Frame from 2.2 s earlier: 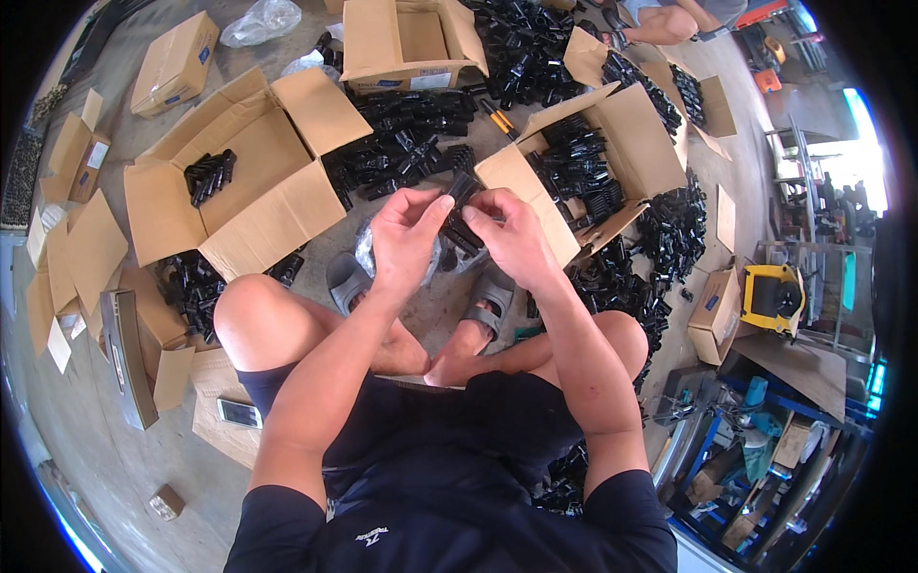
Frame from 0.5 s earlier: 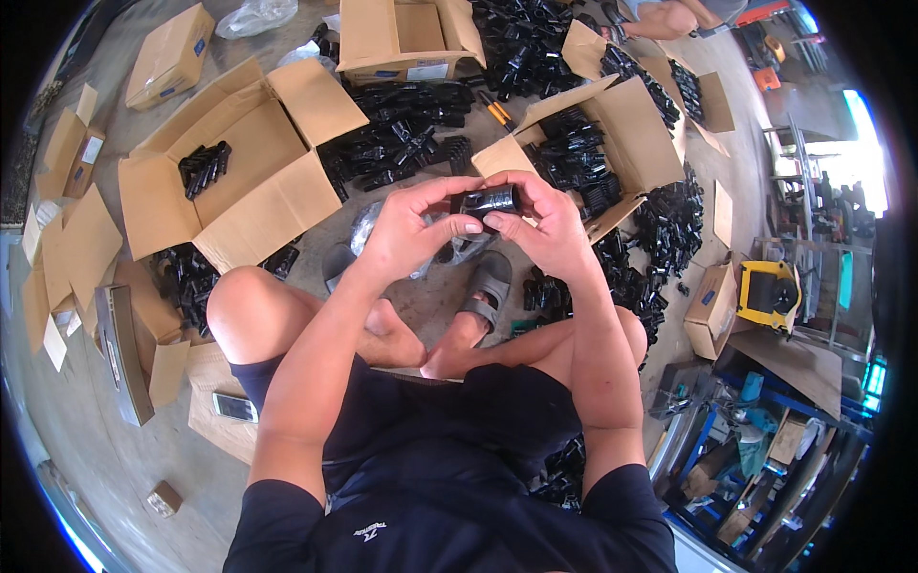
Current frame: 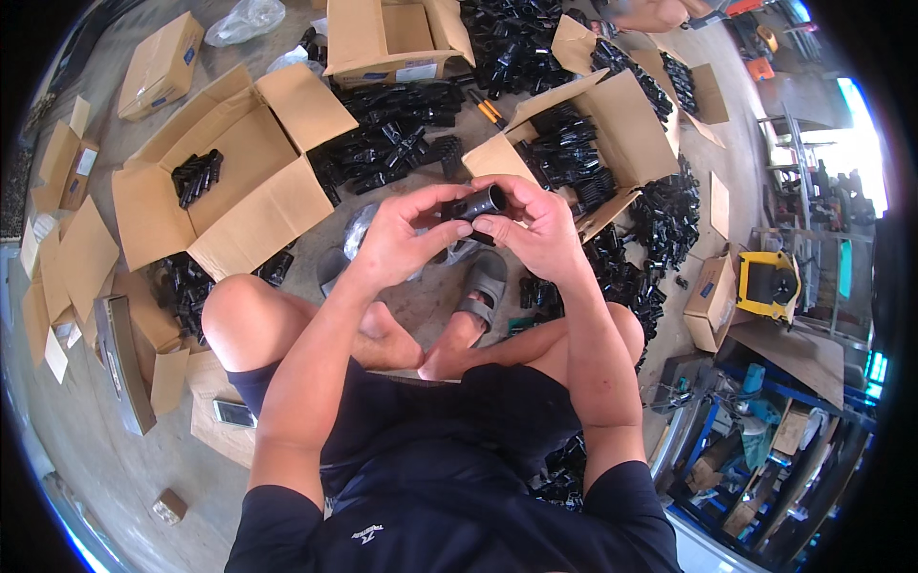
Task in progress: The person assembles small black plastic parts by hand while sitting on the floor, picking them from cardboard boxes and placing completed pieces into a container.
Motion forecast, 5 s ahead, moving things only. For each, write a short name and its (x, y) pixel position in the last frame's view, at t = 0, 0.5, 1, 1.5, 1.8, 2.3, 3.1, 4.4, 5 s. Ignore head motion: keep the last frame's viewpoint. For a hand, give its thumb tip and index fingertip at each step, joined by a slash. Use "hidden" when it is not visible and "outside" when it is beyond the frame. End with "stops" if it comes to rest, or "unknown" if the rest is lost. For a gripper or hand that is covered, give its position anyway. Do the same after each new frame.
black T-shaped pipe joint: (475, 205) (465, 208) (470, 210) (466, 214) (468, 210) (473, 209) (430, 183) (386, 176) (438, 201)
left hand: (463, 230)/(468, 194) (465, 236)/(466, 201) (465, 235)/(464, 205) (465, 235)/(467, 209) (466, 233)/(466, 203) (465, 237)/(467, 203) (431, 191)/(427, 172) (396, 181)/(383, 164) (439, 213)/(428, 188)
right hand: (478, 222)/(479, 185) (477, 225)/(475, 196) (476, 218)/(477, 190) (471, 221)/(474, 192) (474, 220)/(476, 194) (477, 223)/(478, 193) (495, 188)/(494, 171) (426, 240)/(424, 234) (478, 209)/(477, 197)

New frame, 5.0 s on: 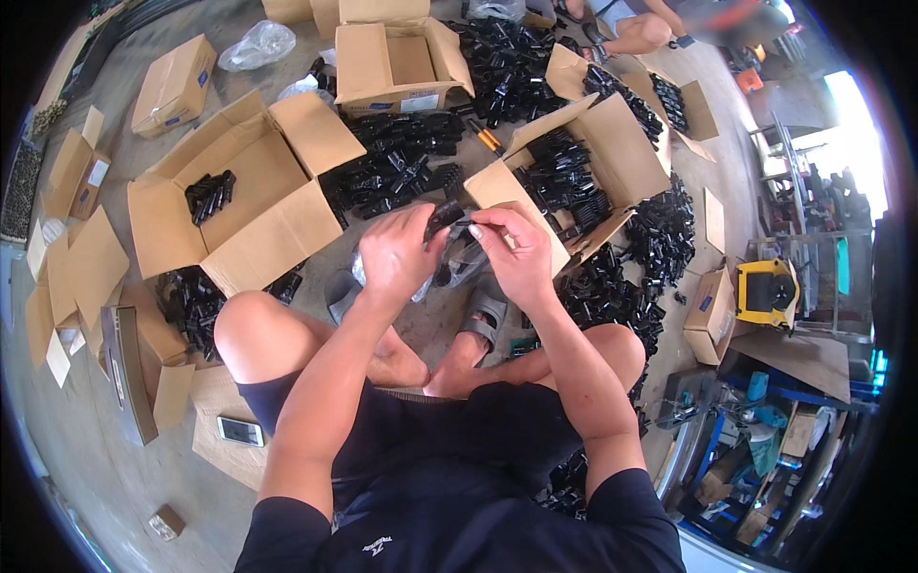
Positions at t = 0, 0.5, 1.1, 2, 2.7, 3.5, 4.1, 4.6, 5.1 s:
black T-shaped pipe joint: (445, 219) (445, 217) (452, 222) (450, 221) (408, 195) (414, 200) (419, 199) (430, 204) (449, 213)
left hand: (446, 231)/(436, 207) (440, 235)/(434, 213) (457, 236)/(452, 216) (437, 215)/(434, 201) (386, 187)/(389, 185) (394, 190)/(396, 191) (400, 189)/(401, 190) (413, 192)/(413, 192) (434, 202)/(431, 197)
right hand: (482, 226)/(481, 215) (456, 230)/(451, 219) (469, 227)/(468, 197) (490, 196)/(486, 181) (451, 269)/(452, 264) (444, 269)/(444, 263) (448, 275)/(448, 271) (477, 220)/(476, 214) (469, 202)/(468, 195)

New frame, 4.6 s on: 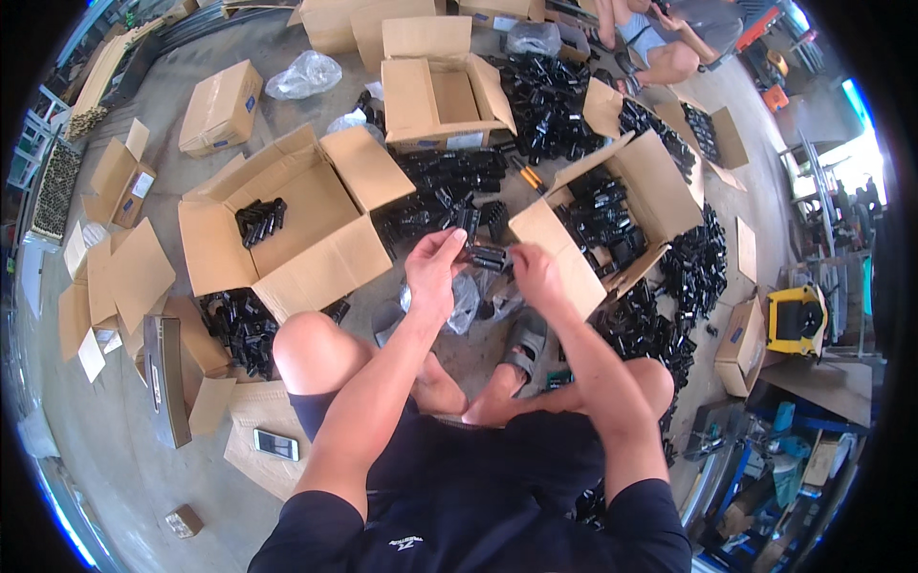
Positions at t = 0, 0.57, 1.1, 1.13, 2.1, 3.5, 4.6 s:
black T-shaped pipe joint: (475, 245) (493, 255) stops
left hand: (459, 234)/(459, 233) (479, 245)/(477, 239) (484, 246)/(481, 237) (484, 246)/(481, 237) (486, 245)/(483, 237) (491, 247)/(487, 236) (480, 252)/(477, 243)
right hand: (518, 258)/(517, 253) (512, 245)/(511, 238) (499, 250)/(499, 247) (499, 250)/(499, 247) (503, 250)/(502, 252) (507, 254)/(509, 249) (501, 260)/(505, 254)

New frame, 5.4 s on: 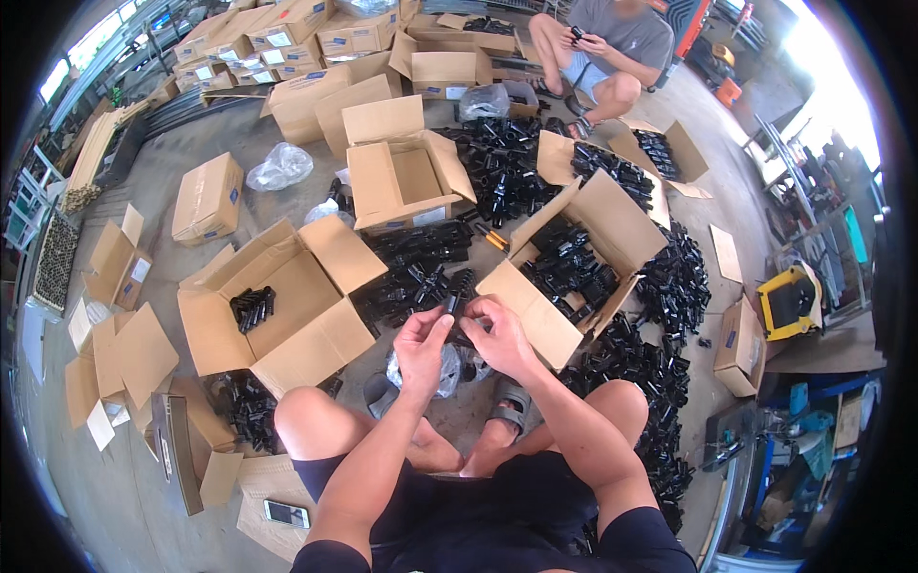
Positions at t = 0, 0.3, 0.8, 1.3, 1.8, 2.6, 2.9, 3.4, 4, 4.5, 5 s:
left hand: (443, 320)/(441, 311) (438, 320)/(436, 312) (438, 318)/(435, 311) (437, 316)/(434, 309) (424, 316)/(424, 312) (451, 412)/(439, 413) (422, 430)/(404, 424) (420, 429)/(393, 431) (432, 434)/(419, 440) (440, 435)/(430, 443) (438, 430)/(409, 448)
right hand: (462, 323)/(465, 319) (458, 322)/(463, 320) (457, 322)/(460, 320) (455, 320)/(458, 320) (445, 337)/(446, 322) (676, 368)/(673, 367) (680, 368)/(681, 371) (461, 457)/(463, 435) (467, 459)/(477, 448) (467, 435)/(487, 420) (473, 424)/(482, 422)

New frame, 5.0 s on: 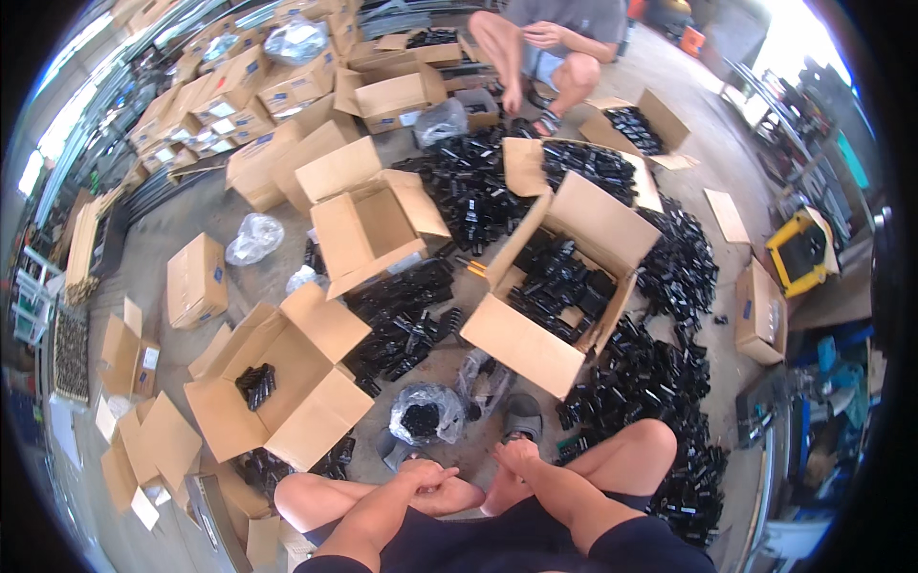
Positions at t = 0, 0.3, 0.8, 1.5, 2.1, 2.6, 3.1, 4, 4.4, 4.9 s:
left hand: (456, 470)/(432, 489) (459, 471)/(435, 489) (457, 466)/(435, 484) (444, 467)/(430, 465) (462, 465)/(418, 460) (455, 476)/(421, 467) (448, 468)/(417, 459) (457, 461)/(421, 453) (468, 457)/(426, 458) (461, 451)/(436, 444)
right hand: (493, 457)/(502, 452) (497, 457)/(506, 454) (499, 452)/(507, 449) (485, 464)/(497, 436) (486, 471)/(499, 443) (496, 470)/(505, 449) (498, 469)/(502, 446) (489, 461)/(502, 442) (491, 473)/(509, 443) (518, 465)/(519, 454)

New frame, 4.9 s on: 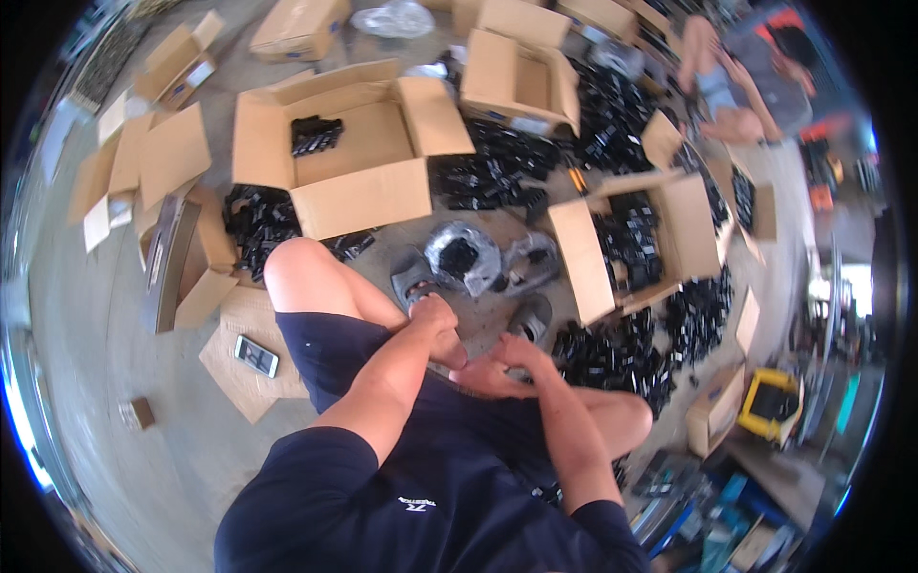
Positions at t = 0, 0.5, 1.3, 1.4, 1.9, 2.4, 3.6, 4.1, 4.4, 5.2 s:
black T-shaped pipe joint: hidden hidden hidden hidden hidden (321, 138) (495, 200) (563, 235) (578, 238) (577, 259)
left hand: (452, 315)/(431, 296) (450, 328)/(430, 313) (409, 255)/(393, 233) (395, 221)/(377, 201) (323, 142)/(308, 138) (334, 141)/(328, 136) (496, 161)/(514, 187) (551, 211)/(562, 213) (566, 225)/(575, 220) (572, 257)/(579, 243)
right hand: (492, 359)/(495, 351) outside (416, 402)/(422, 377) (397, 389)/(411, 367) (372, 388)/(389, 352) (483, 274)/(482, 273) (570, 234)/(576, 229) (572, 244)/(595, 217) (588, 245)/(603, 221) (592, 268)/(598, 242)

